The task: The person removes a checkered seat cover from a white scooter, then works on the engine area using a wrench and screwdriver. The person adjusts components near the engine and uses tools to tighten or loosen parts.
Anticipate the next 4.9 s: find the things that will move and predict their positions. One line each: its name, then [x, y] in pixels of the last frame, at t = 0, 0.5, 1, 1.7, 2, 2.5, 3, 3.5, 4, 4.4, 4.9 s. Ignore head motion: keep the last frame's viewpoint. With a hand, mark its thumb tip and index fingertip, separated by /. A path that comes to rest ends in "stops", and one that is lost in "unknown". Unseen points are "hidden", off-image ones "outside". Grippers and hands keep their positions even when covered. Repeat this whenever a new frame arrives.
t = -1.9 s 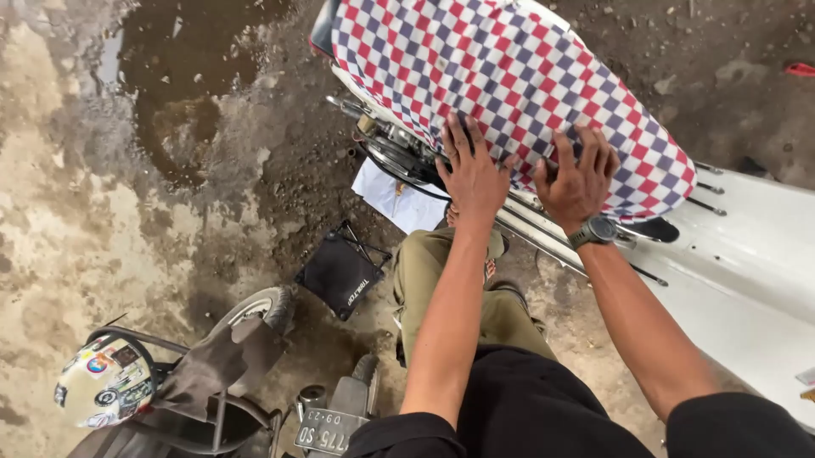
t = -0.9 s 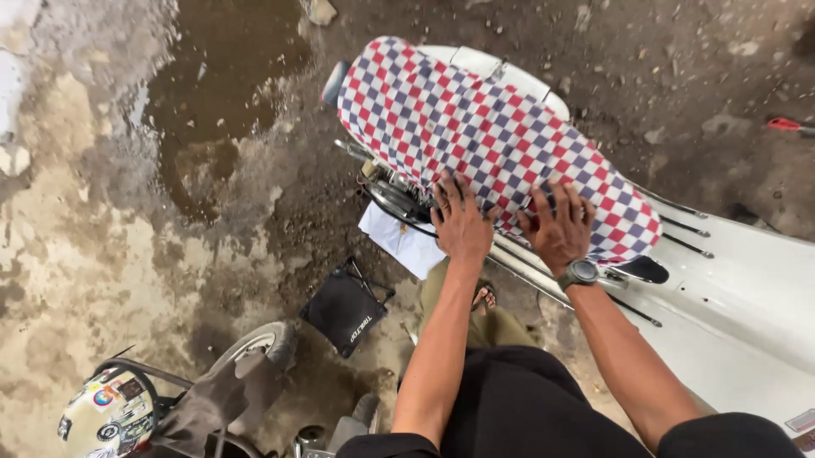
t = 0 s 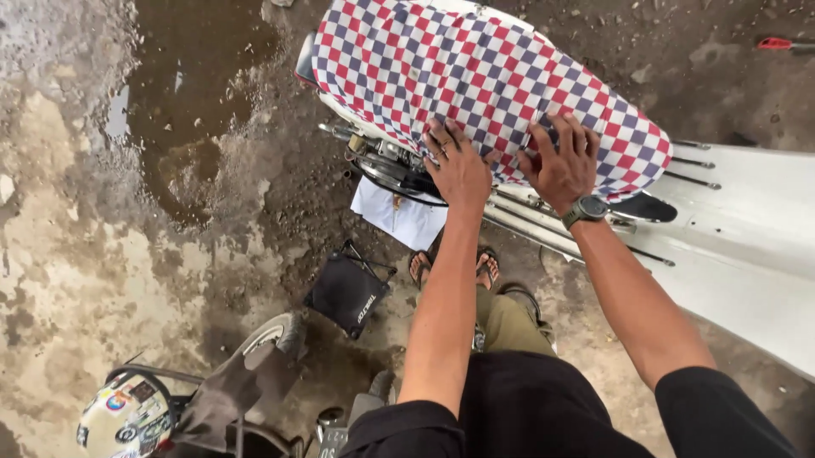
left hand: [499, 149]/[447, 122] [498, 153]/[449, 121] [538, 220]/[504, 185] [601, 314]/[577, 285] [698, 386]/[669, 360] outside outside outside outside outside outside
right hand: [518, 148]/[532, 121] [533, 161]/[545, 136] [585, 270]/[593, 254] [650, 355]/[636, 340] [742, 420]/[708, 389] outside outside outside outside outside outside

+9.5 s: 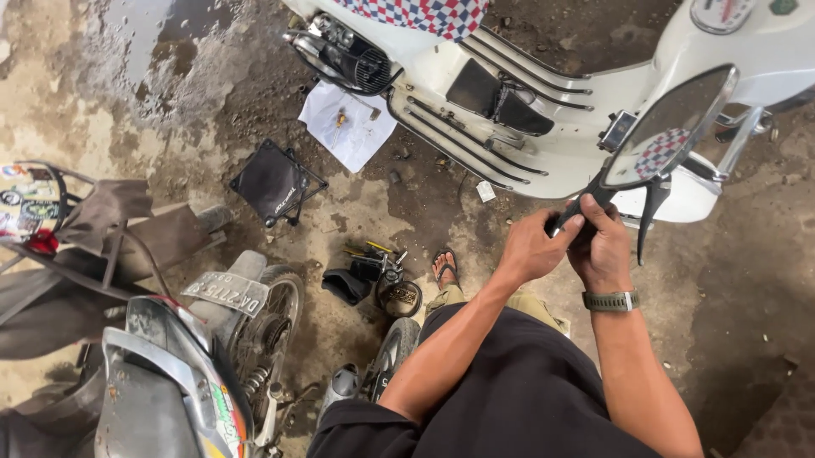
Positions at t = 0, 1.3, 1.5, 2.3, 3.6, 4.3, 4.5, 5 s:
left hand: [583, 218]/[564, 223] [589, 225]/[560, 215] [578, 219]/[559, 221] [589, 219]/[562, 213] [594, 224]/[559, 209] [596, 218]/[562, 208] [589, 214]/[565, 212] [603, 223]/[563, 205]
right hand: [586, 196]/[591, 205] [595, 203]/[582, 189] [589, 195]/[589, 195] [595, 196]/[589, 190] [602, 203]/[580, 180] [607, 198]/[583, 181] [611, 198]/[580, 181] [621, 197]/[589, 185]

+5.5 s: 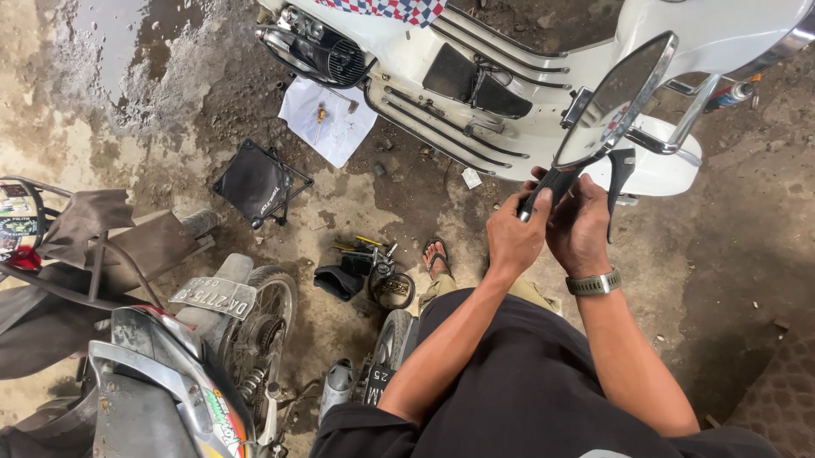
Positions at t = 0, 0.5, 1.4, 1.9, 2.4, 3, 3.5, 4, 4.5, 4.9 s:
left hand: [550, 193]/[537, 200] [534, 190]/[518, 190] [502, 183]/[509, 185] [497, 183]/[510, 185] [500, 181]/[510, 185] [501, 177]/[512, 180] stops
right hand: [585, 176]/[555, 172] [570, 181]/[547, 165] [566, 185]/[543, 164] [569, 181]/[547, 163] [552, 184]/[542, 171] [565, 183]/[541, 161] [550, 177]/[559, 172] [565, 183]/[544, 164] [552, 176]/[557, 172] [563, 183]/[544, 161]

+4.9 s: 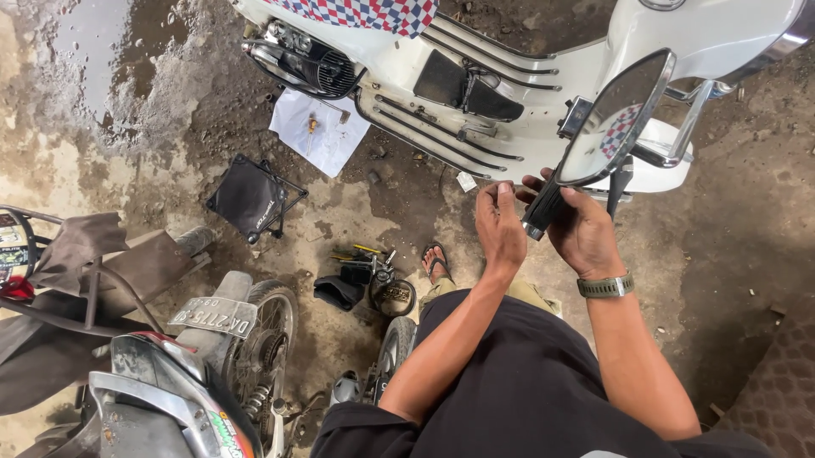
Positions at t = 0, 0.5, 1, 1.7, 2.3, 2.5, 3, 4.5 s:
right hand: [565, 191]/[544, 170] [547, 188]/[554, 178] [561, 189]/[544, 174] [559, 184]/[550, 178] [553, 190]/[547, 184] [548, 178]/[560, 186] [561, 193]/[545, 175] [537, 180]/[564, 184]

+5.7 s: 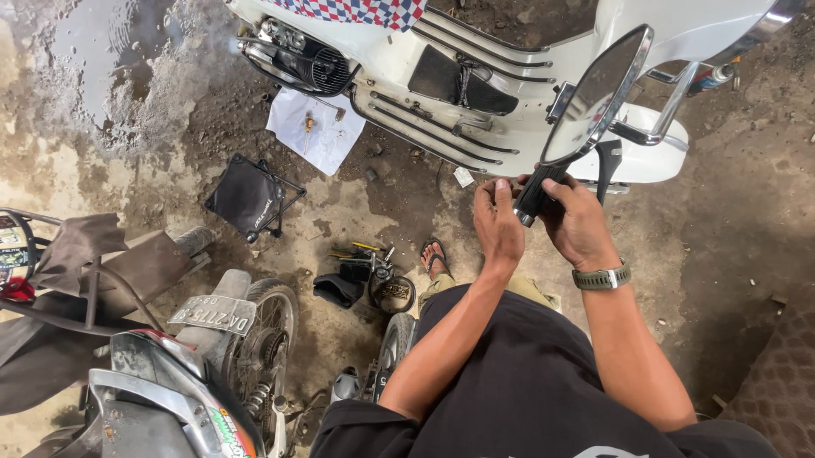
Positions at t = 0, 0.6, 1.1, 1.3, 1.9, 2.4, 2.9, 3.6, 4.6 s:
left hand: [498, 182]/[509, 185] [507, 184]/[514, 186] [513, 187]/[517, 187] [513, 188]/[516, 187] [512, 187]/[514, 187] [512, 184]/[513, 184] [510, 182]/[513, 182] [501, 181]/[506, 182] [470, 186]/[481, 190]
right hand: [543, 183]/[537, 165] [540, 183]/[537, 169] [537, 183]/[536, 168] [537, 182]/[536, 169] [537, 181]/[536, 169] [541, 179]/[539, 169] [545, 174]/[538, 169] [542, 182]/[532, 168] [490, 226]/[495, 185]

